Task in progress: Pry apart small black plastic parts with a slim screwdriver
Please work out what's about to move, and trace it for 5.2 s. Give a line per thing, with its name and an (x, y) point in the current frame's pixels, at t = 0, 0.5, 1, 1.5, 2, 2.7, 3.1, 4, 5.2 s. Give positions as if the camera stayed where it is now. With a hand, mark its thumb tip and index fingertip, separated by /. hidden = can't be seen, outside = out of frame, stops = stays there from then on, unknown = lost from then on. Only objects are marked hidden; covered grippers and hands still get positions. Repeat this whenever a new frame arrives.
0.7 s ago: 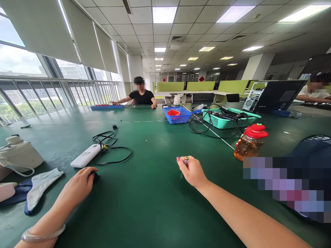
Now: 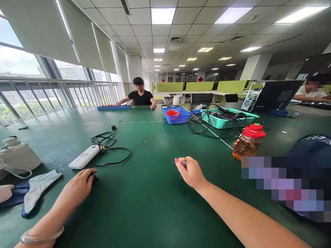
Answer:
black plastic housing: (94, 178) (95, 178) (94, 178) (89, 181) (91, 180) (94, 180) (89, 178) (86, 180) (83, 183)
left hand: (93, 173)/(96, 171) (93, 174)/(96, 171) (93, 176)/(97, 173) (83, 175)/(89, 172) unknown
right hand: (176, 158)/(186, 171) (184, 158)/(184, 165) (180, 162)/(178, 164) (177, 162)/(184, 173) stops

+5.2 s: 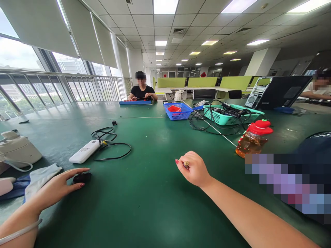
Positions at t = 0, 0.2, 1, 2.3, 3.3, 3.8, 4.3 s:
slim screwdriver: (185, 164) (185, 164) (179, 167) (175, 169) (188, 154) (183, 158) (183, 162)
black plastic housing: (83, 178) (84, 175) (164, 158) (163, 157) (165, 158) (165, 161) (166, 161)
left hand: (84, 181)/(88, 169) (87, 175)/(88, 168) (167, 161)/(169, 153) (166, 162)/(167, 153) (167, 161)/(168, 155) (167, 165)/(169, 156) (168, 166)/(169, 157)
right hand: (178, 159)/(186, 170) (178, 159)/(186, 171) (174, 165)/(175, 169) (171, 168)/(173, 172) (188, 143)/(187, 154) (176, 154)/(179, 162) (176, 156)/(180, 165)

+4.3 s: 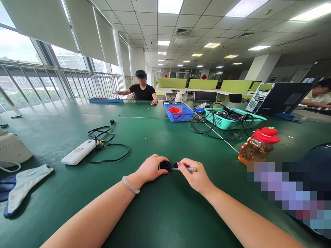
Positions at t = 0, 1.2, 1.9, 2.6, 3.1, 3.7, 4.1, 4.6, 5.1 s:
slim screwdriver: (185, 169) (179, 177) (181, 173) (198, 160) (196, 162) (193, 163) (194, 160) (195, 161) (196, 167)
black plastic housing: (165, 166) (165, 167) (164, 167) (166, 168) (166, 168) hidden hidden hidden (170, 180)
small black plastic insert with metal contacts: (176, 165) (176, 165) (176, 165) (176, 165) (176, 165) (176, 165) (179, 166) (178, 172) (177, 177)
left hand: (168, 172)/(169, 162) (168, 175)/(169, 163) (168, 172)/(170, 163) (158, 158)/(162, 154) (159, 162)/(160, 162) (174, 180)/(177, 164) (173, 179)/(177, 164) (172, 177)/(176, 161) (180, 190)/(180, 174)
right hand: (178, 163)/(181, 172) (170, 177)/(174, 182) (173, 171)/(175, 177) (199, 147)/(196, 162) (194, 150)/(194, 165) (191, 151)/(191, 166) (193, 151)/(193, 164) (193, 150)/(193, 165) (194, 152)/(195, 169)

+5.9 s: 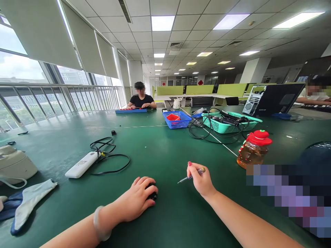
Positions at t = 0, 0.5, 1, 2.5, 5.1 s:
black plastic housing: (152, 193) (82, 198) (77, 192) (77, 196) (84, 194)
left hand: (153, 199)/(156, 195) (86, 199)/(92, 194) (77, 192)/(81, 184) (71, 195)/(81, 188) (84, 195)/(90, 187)
right hand: (189, 162)/(191, 179) (185, 165)/(188, 182) (184, 166)/(188, 182) (183, 167)/(188, 183) (182, 170)/(188, 186)

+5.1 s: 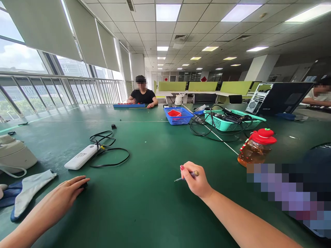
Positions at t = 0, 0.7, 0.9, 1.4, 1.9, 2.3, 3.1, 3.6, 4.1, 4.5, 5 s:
slim screwdriver: (187, 177) (187, 176) (187, 176) (187, 176) (186, 178) (184, 181) (177, 185) (177, 184) (177, 184) (178, 182) (180, 177)
black plastic housing: (83, 185) (80, 185) (77, 187) (150, 180) (169, 171) (168, 171) (166, 168) stops
left hand: (82, 187)/(89, 179) (81, 187)/(86, 179) (80, 189)/(84, 177) (147, 182)/(154, 176) (171, 175)/(174, 169) (171, 175)/(173, 167) (164, 170)/(169, 163) stops
right hand: (182, 165)/(187, 181) (181, 165)/(188, 181) (182, 165)/(188, 181) (182, 165)/(187, 181) (179, 173)/(181, 182) (178, 178)/(180, 185) (168, 184)/(172, 185) (169, 180)/(173, 186) (169, 180)/(173, 186) (170, 179)/(174, 185) (173, 174)/(177, 181)

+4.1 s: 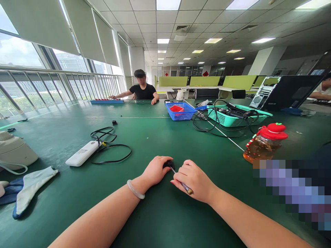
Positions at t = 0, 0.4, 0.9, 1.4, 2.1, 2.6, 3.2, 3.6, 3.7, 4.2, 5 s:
slim screwdriver: (182, 181) (183, 180) (185, 175) (189, 162) (189, 163) (185, 169) (186, 167) (189, 162) (189, 161) (189, 164) (190, 166)
left hand: (168, 168)/(173, 160) (168, 168)/(173, 161) (169, 168)/(173, 162) (169, 169)/(173, 162) (169, 168)/(173, 162) (171, 168)/(173, 162) (169, 169)/(171, 154) (169, 170)/(170, 150) (170, 170)/(170, 150) (170, 173)/(174, 155) (170, 172)/(174, 158)
right hand: (173, 178)/(178, 183) (175, 177)/(179, 183) (178, 172)/(182, 178) (184, 156)/(186, 165) (186, 155)/(185, 166) (179, 166)/(179, 173) (181, 165)/(179, 169) (184, 158)/(183, 164) (184, 157)/(183, 164) (184, 159)/(184, 169) (184, 158)/(186, 173)

